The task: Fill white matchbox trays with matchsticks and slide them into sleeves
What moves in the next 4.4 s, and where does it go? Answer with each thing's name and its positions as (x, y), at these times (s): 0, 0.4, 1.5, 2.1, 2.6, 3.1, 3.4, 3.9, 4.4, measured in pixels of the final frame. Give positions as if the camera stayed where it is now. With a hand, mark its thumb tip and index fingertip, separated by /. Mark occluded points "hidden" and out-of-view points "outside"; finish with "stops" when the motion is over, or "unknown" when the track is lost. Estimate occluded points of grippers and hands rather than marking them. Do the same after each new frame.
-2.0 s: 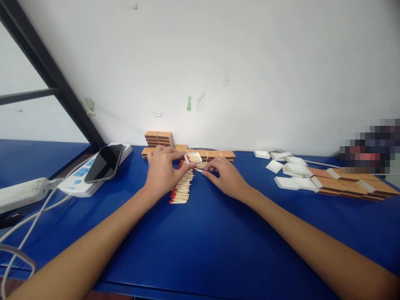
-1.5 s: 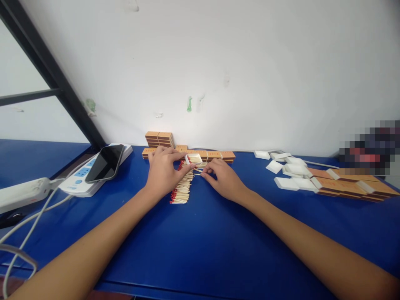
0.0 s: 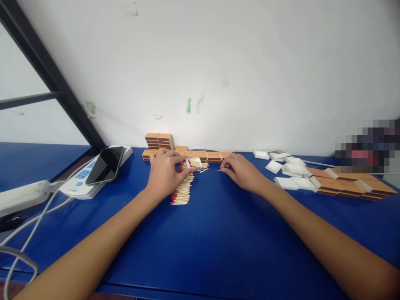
white matchbox tray: (194, 163) (195, 162) (194, 162) (194, 162) (192, 158) (193, 159) (194, 160) (204, 169) (192, 157)
red-tipped matchstick: (220, 171) (207, 170) (212, 179) (219, 178) (219, 178) (200, 174) (200, 174) (204, 167) hidden
left hand: (195, 168)/(188, 160) (195, 167)/(189, 159) (196, 167)/(189, 160) (196, 168)/(189, 160) (193, 164)/(186, 157) (195, 164)/(187, 156) (195, 165)/(188, 157) (204, 176)/(200, 165) (193, 163)/(187, 157)
right hand: (224, 169)/(223, 170) (210, 168)/(216, 175) (234, 166)/(233, 169) (225, 179)/(227, 181) (221, 169)/(222, 172) (206, 174)/(208, 176) (205, 173)/(208, 176) (211, 165)/(213, 168) (210, 169)/(207, 170)

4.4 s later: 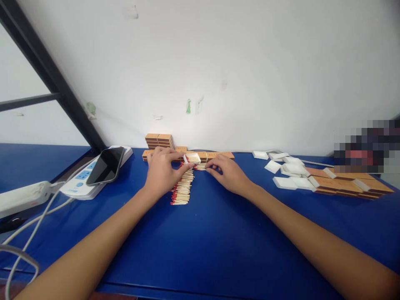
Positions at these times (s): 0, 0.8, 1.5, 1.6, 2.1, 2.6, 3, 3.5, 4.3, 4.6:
white matchbox tray: (192, 157) (193, 159) (200, 167) (204, 169) (193, 159) (194, 162) (201, 168) (194, 157) stops
red-tipped matchstick: hidden hidden hidden hidden (201, 172) (208, 164) (203, 168) hidden hidden hidden
left hand: (193, 164)/(187, 157) (194, 164)/(188, 158) (200, 174)/(195, 164) (204, 177)/(200, 165) (193, 164)/(186, 158) (195, 168)/(189, 160) (204, 174)/(198, 165) (194, 163)/(187, 157) stops
right hand: (209, 170)/(206, 170) (204, 171)/(204, 172) (212, 162)/(213, 165) (209, 164)/(209, 167) (208, 172)/(205, 171) (215, 163)/(216, 166) (209, 169)/(208, 172) (208, 169)/(202, 167) (204, 173)/(205, 176) (207, 172)/(208, 174)

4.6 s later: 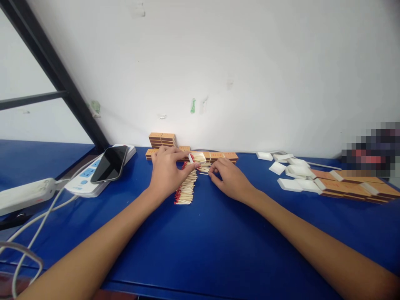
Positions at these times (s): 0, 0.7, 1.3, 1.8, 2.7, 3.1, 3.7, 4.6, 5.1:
white matchbox tray: (198, 157) (198, 160) (207, 168) (198, 159) (199, 161) (199, 161) (200, 162) (209, 170) (205, 165)
red-tipped matchstick: (204, 173) (212, 165) (208, 165) hidden hidden hidden hidden hidden hidden
small bunch of matchsticks: hidden hidden hidden (202, 172) (211, 177) stops
left hand: (198, 163)/(192, 155) (199, 166)/(192, 158) (207, 174)/(202, 164) (199, 164)/(193, 157) (199, 167)/(193, 159) (199, 166)/(193, 159) (199, 167)/(193, 159) (210, 179)/(205, 166) (205, 172)/(199, 162)
right hand: (211, 172)/(212, 174) (221, 164)/(221, 167) (218, 162)/(217, 165) (208, 172)/(210, 174) (217, 178)/(217, 181) (217, 178)/(216, 180) (217, 179)/(217, 181) (216, 172)/(216, 176) (220, 167)/(219, 170)

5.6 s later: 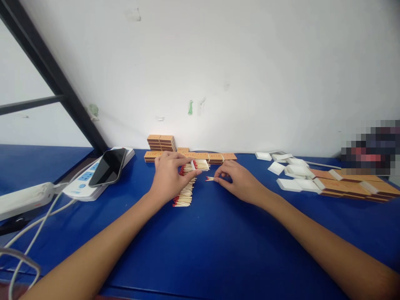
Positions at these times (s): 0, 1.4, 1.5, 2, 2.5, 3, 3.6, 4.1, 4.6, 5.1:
white matchbox tray: (200, 165) (200, 165) (200, 165) (204, 170) (209, 173) (210, 173) (203, 166) (201, 163) (207, 171) (207, 173)
small bunch of matchsticks: (210, 178) (210, 179) (211, 179) (213, 176) hidden hidden (211, 178) (216, 168) (209, 171) (208, 173)
left hand: (200, 171)/(194, 162) (201, 171)/(195, 162) (201, 170)/(195, 162) (205, 176)/(200, 165) (211, 181)/(206, 168) (211, 182)/(206, 168) (203, 173)/(197, 162) (201, 171)/(196, 162) (207, 180)/(202, 168) (208, 181)/(203, 168)
right hand: (217, 178)/(216, 180) (218, 178)/(217, 181) (218, 179)/(217, 181) (220, 167)/(221, 170) (218, 171)/(216, 175) (218, 171)/(212, 173) (217, 177)/(217, 179) (225, 166)/(225, 171) (217, 172)/(219, 177) (217, 173)/(217, 176)

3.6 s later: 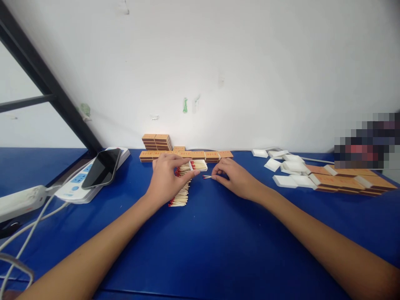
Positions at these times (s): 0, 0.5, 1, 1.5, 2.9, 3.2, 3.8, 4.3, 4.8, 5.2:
white matchbox tray: (198, 165) (197, 162) (202, 170) (203, 172) (203, 172) (204, 172) (207, 177) (205, 177) (203, 172) (205, 167)
orange matchbox sleeve: (179, 148) (179, 148) (179, 148) (179, 148) (179, 148) (179, 148) (179, 148) (176, 148) (193, 132) (224, 167)
small bunch of matchsticks: (208, 177) (211, 167) (204, 170) (204, 172) hidden hidden hidden hidden hidden hidden
left hand: (199, 172)/(193, 162) (197, 170)/(191, 161) (203, 179)/(198, 167) (204, 180)/(199, 168) (205, 180)/(199, 167) (205, 179)/(199, 167) (207, 185)/(202, 173) (206, 184)/(201, 173) (204, 179)/(197, 168) (204, 177)/(198, 164)
right hand: (213, 176)/(214, 178) (220, 165)/(220, 170) (212, 171)/(214, 176) (213, 171)/(212, 174) (210, 175)/(207, 181) (211, 174)/(208, 180) (179, 146)/(187, 141) (176, 151)/(183, 144) (198, 133)/(201, 136) (229, 167)/(233, 173)

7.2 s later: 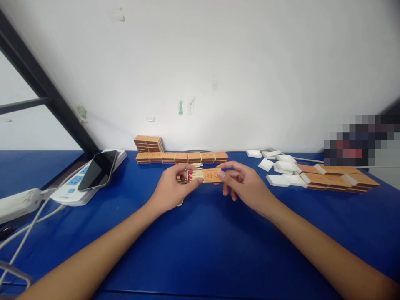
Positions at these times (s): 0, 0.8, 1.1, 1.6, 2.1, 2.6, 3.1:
white matchbox tray: (196, 175) (204, 174) (206, 182) (204, 186) hidden hidden hidden
orange matchbox sleeve: (212, 175) (218, 172) (214, 178) (212, 180) (239, 158) (232, 158) (233, 158)
left hand: (203, 178)/(198, 171) (201, 169)/(206, 170) (207, 177)/(211, 167) (209, 178)/(207, 160) (189, 162)/(187, 155) (179, 157)/(178, 153) (180, 159)/(180, 155)
right hand: (217, 172)/(218, 171) (226, 165)/(218, 162) (223, 170)/(212, 165) (218, 172)/(202, 173) (242, 155)/(243, 154) (236, 160)/(237, 158) (231, 161)/(226, 160)

